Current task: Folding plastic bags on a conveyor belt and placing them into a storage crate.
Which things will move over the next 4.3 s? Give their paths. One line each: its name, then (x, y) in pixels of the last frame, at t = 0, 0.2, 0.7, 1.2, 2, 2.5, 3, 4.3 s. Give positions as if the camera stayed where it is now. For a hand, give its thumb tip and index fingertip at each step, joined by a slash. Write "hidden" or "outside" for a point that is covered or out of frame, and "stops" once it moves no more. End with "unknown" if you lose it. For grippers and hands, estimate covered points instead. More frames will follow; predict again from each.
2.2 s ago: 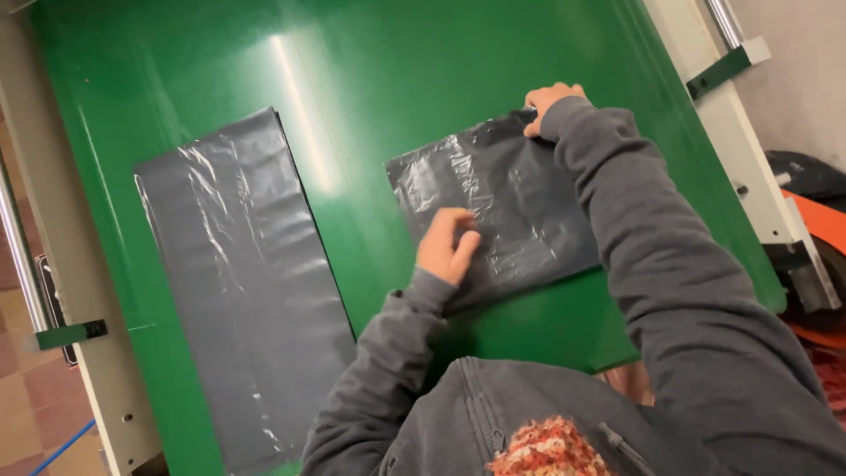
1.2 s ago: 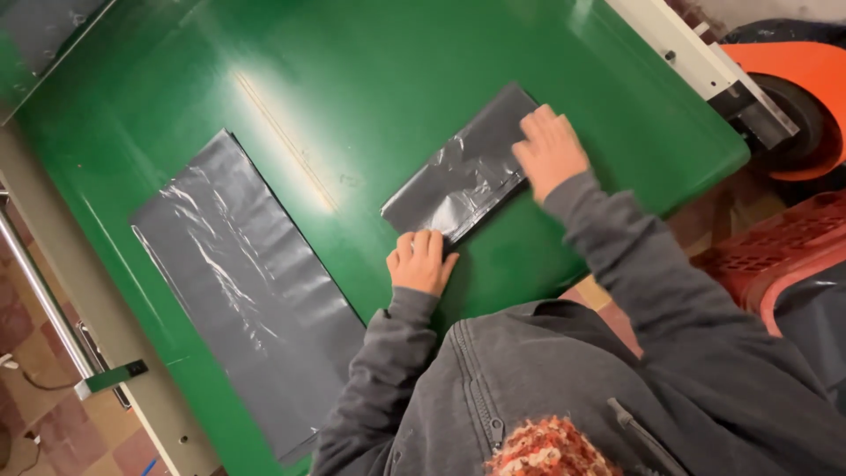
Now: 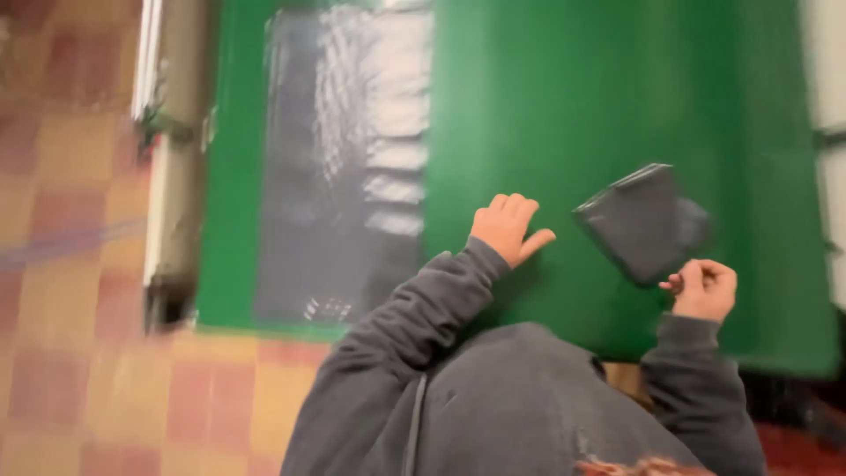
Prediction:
dark gray plastic bag: (344, 165) (350, 164) (338, 161) (397, 192) (406, 157) (382, 179) (393, 213) (651, 221)
left hand: (545, 235)/(526, 205) (423, 313)/(397, 257) (352, 308)/(349, 291) (295, 274)/(291, 261) (345, 108)/(324, 87) (257, 142)/(307, 141) (365, 276)/(362, 270) (637, 204)/(610, 188)
right hand: (681, 258)/(687, 258) (510, 266)/(498, 243) (386, 304)/(361, 270) (487, 256)/(486, 244) (445, 99)/(456, 79) (431, 197)/(418, 189) (375, 281)/(358, 253) (686, 227)/(726, 223)

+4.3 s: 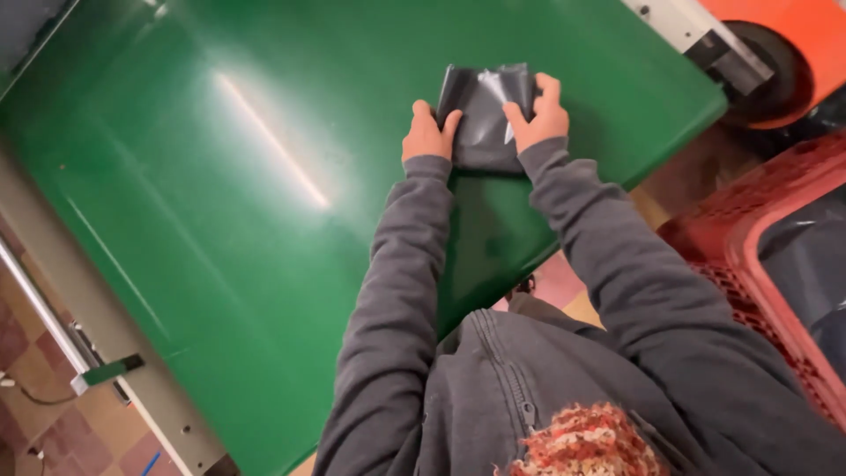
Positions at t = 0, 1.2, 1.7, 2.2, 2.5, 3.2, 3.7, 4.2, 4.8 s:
dark gray plastic bag: (486, 130) (793, 329) hidden hidden hidden hidden hidden hidden hidden
dark gray plastic bag: (485, 116) (820, 324) (815, 323) (785, 333) (832, 385) (832, 385) (832, 385) hidden hidden
dark gray plastic bag: hidden hidden hidden (368, 155) (449, 177) (406, 191) (385, 176) (405, 160) (371, 174)
left hand: (458, 112)/(429, 115) (733, 284)/(767, 253) (746, 337)/(771, 319) (519, 335)/(522, 321) (496, 323)/(476, 287) (456, 325)/(453, 318) (361, 235)/(360, 226) (318, 142)/(313, 143) (302, 178)/(351, 151)
right hand: (509, 103)/(539, 74) (842, 339)/outside (755, 327)/(780, 301) (701, 341)/(725, 294) outside (571, 202)/(610, 179) (593, 123)/(583, 148) (415, 82)/(403, 41) (433, 122)/(422, 119)

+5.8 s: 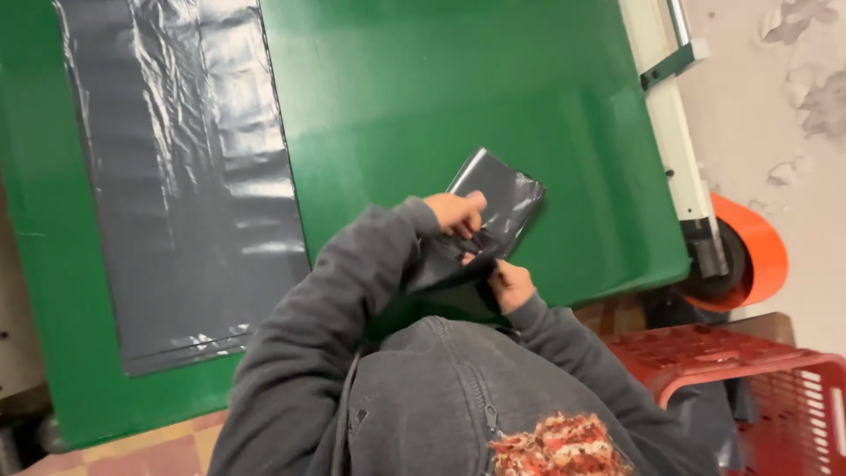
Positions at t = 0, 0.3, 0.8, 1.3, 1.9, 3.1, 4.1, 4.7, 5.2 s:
dark gray plastic bag: (482, 218) (494, 218) (443, 208) (389, 245) stops
dark gray plastic bag: (185, 165) (185, 165) (185, 165) (154, 178) (204, 216) (191, 217) (217, 294) (267, 254) (334, 250)
left hand: (478, 224)/(482, 225) (468, 210)/(458, 206) (344, 258)/(315, 226) (205, 350)/(165, 322) (148, 400)/(149, 386) (26, 189)/(119, 185) (181, 270)/(191, 283) (231, 243)/(218, 225) (310, 232)/(294, 224)
right hand: (492, 274)/(478, 261) (516, 235)/(506, 227) (453, 224)/(468, 210) (222, 287)/(205, 267) (288, 321)/(280, 316) (217, 189)/(199, 181) (222, 348)/(183, 328) (295, 275)/(293, 265) (372, 242)/(408, 227)

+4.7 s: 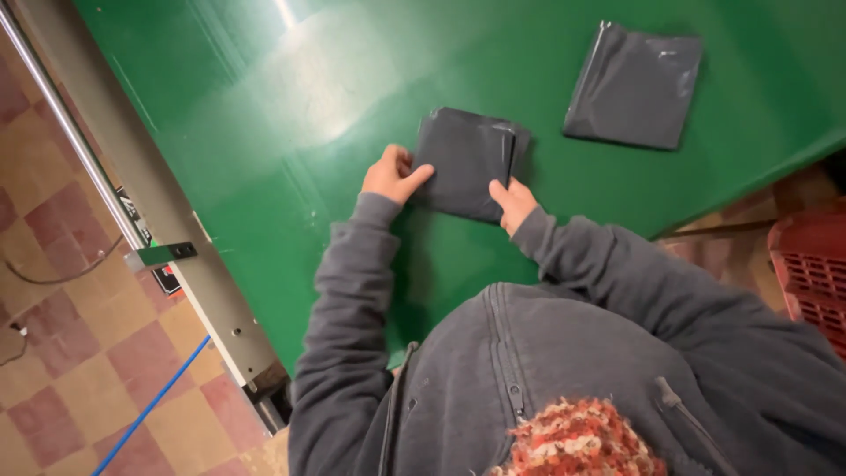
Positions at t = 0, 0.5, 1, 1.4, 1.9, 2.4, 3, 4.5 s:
dark gray plastic bag: (634, 87) (634, 87) (553, 123) (776, 171) (749, 224) hidden hidden hidden
dark gray plastic bag: (468, 164) (575, 103) (580, 105) (754, 161) outside outside outside hidden
dark gray plastic bag: hidden hidden hidden hidden hidden (517, 12) (615, 77) (550, 79)
left hand: (429, 169)/(408, 161) (511, 119)/(491, 118) (510, 110)/(484, 107) (708, 161)/(728, 145) (625, 226)/(633, 204) (586, 236)/(585, 214) (598, 243)/(588, 194) (449, 65)/(436, 64)
right hand: (491, 184)/(481, 180) (568, 115)/(605, 84) (563, 102)/(598, 48) (716, 161)/(720, 122) (791, 230)/(790, 235) outside outside outside

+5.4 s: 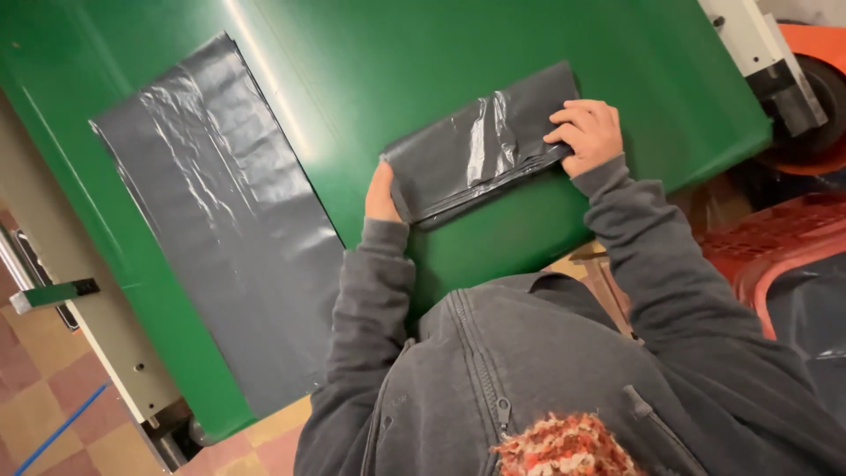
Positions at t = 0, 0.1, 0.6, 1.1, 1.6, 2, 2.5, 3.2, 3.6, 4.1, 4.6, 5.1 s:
dark gray plastic bag: (478, 145) (478, 149) (497, 167) (526, 195) (515, 194) (492, 213) stops
dark gray plastic bag: (225, 225) (225, 225) (225, 225) (225, 225) (225, 225) (243, 271) (236, 266) (313, 219) (305, 219) (272, 264) (282, 284) (328, 240)
left hand: (381, 170)/(386, 157) (405, 189)/(389, 170) (473, 232)/(469, 225) (484, 190)/(472, 195) (434, 236)/(421, 214) (324, 401)/(274, 373) (298, 395)/(286, 374) (188, 220)/(179, 218) (211, 220)/(175, 213) (143, 305)/(191, 270) (286, 349)/(286, 342) (286, 249)/(276, 257)
right hand: (568, 141)/(552, 137) (568, 144)/(553, 139) (487, 239)/(463, 203) (558, 217)/(547, 209) (472, 222)/(463, 178) (366, 365)/(326, 324) (313, 375)/(285, 368) (317, 167)/(323, 153) (302, 152)/(297, 122) (308, 252)/(287, 252) (287, 355)/(255, 346) (360, 243)/(364, 251)

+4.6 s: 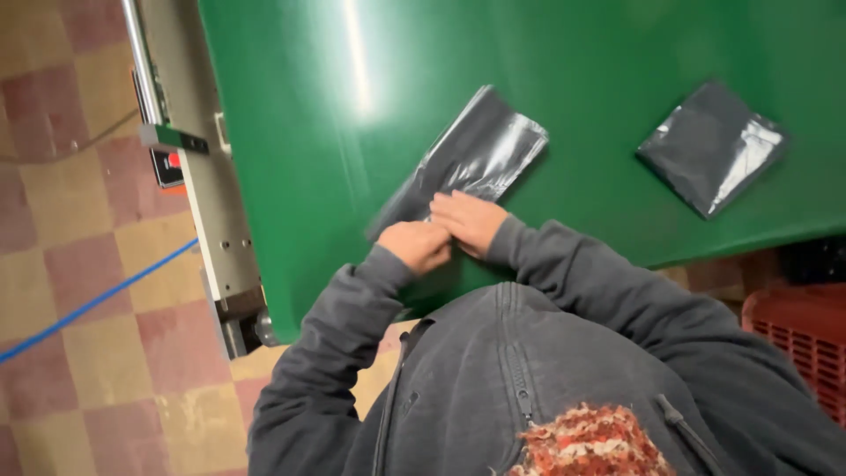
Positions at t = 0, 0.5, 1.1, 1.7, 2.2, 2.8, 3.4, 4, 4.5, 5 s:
dark gray plastic bag: (711, 148) (711, 148) (711, 148) (733, 133) outside hidden hidden hidden hidden hidden
dark gray plastic bag: (460, 172) (488, 157) (596, 153) (721, 126) outside outside outside outside outside hidden
dark gray plastic bag: hidden hidden hidden hidden hidden hidden (795, 57) (736, 89) (776, 60) (689, 49)
left hand: (442, 238)/(442, 231) (460, 145)/(440, 154) (572, 160)/(555, 145) (720, 99)/(683, 87) outside outside outside (671, 223)/(694, 195) (692, 181)/(700, 171) (597, 20)/(577, 34)
right hand: (453, 239)/(431, 217) (518, 170)/(517, 179) (601, 165)/(613, 151) (759, 121)/(806, 101) outside outside outside (783, 177)/outside outside outside

